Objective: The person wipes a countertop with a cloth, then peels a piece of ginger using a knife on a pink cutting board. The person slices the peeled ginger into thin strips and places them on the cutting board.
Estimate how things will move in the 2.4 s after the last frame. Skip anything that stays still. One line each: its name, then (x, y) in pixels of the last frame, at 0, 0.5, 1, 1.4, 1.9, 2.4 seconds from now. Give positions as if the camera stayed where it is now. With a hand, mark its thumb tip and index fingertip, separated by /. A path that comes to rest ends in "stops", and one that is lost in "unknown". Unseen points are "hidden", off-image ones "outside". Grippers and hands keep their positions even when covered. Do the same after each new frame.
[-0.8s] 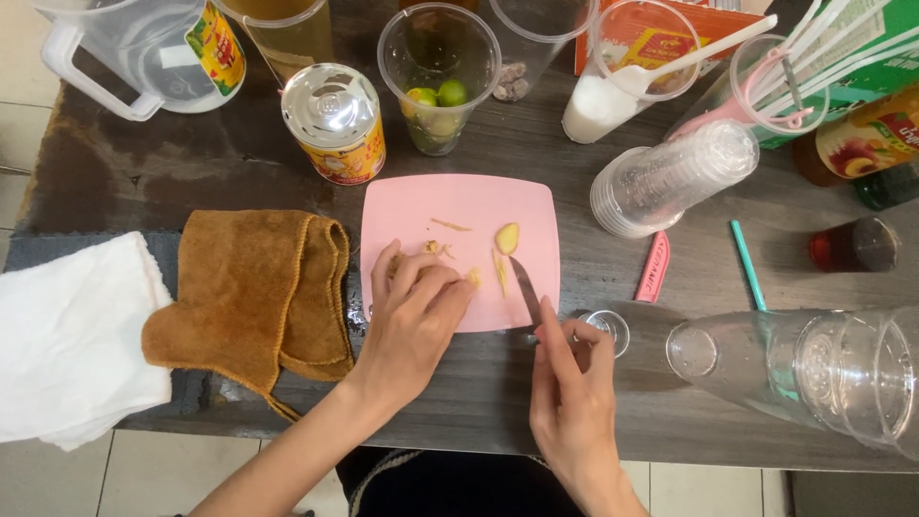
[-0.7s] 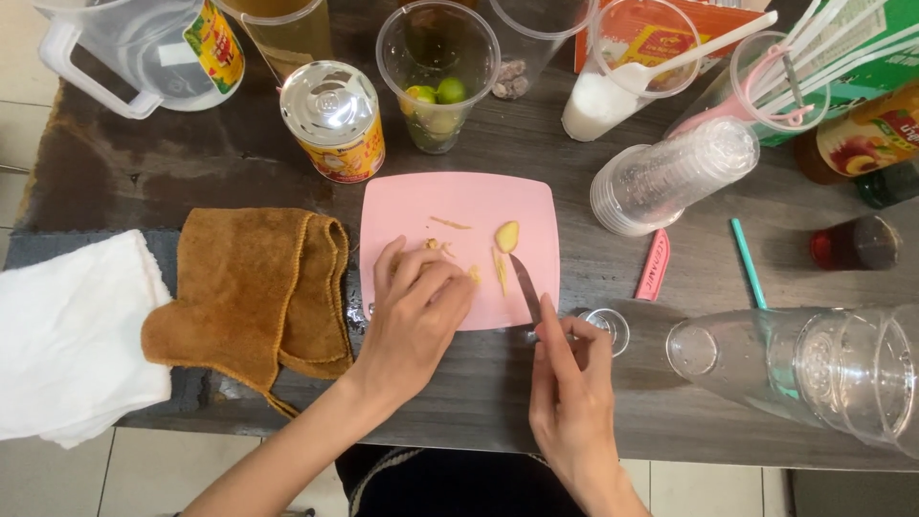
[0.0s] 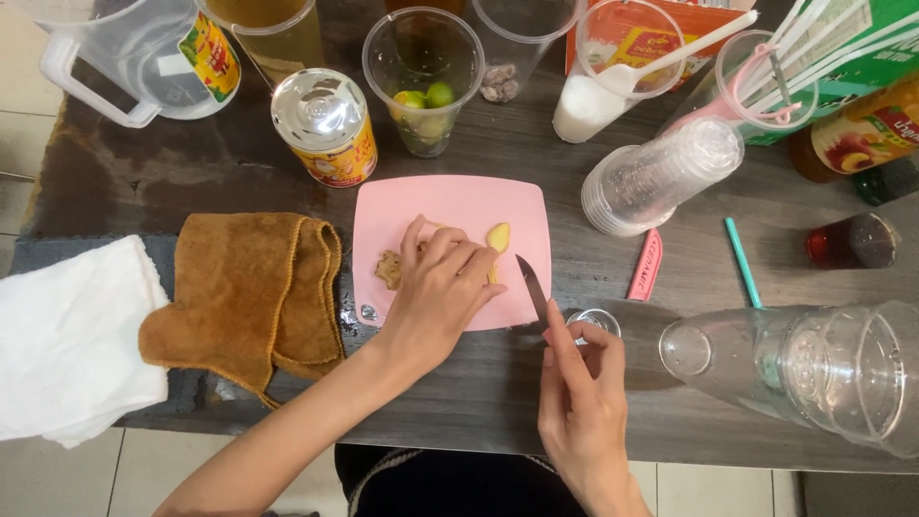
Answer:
small paring knife: (534, 293) (540, 293) (547, 293) (550, 294) (465, 313) (489, 291)
left hand: (500, 289)/(490, 258) (471, 263)/(471, 279) (447, 253)/(477, 273) (458, 244)/(479, 265) (416, 295)/(414, 295) (406, 298)/(434, 302)
right hand: (554, 355)/(553, 312) (562, 356)/(559, 313) (569, 357)/(567, 314) (571, 360)/(570, 319) (498, 378)/(481, 335) (520, 349)/(505, 308)

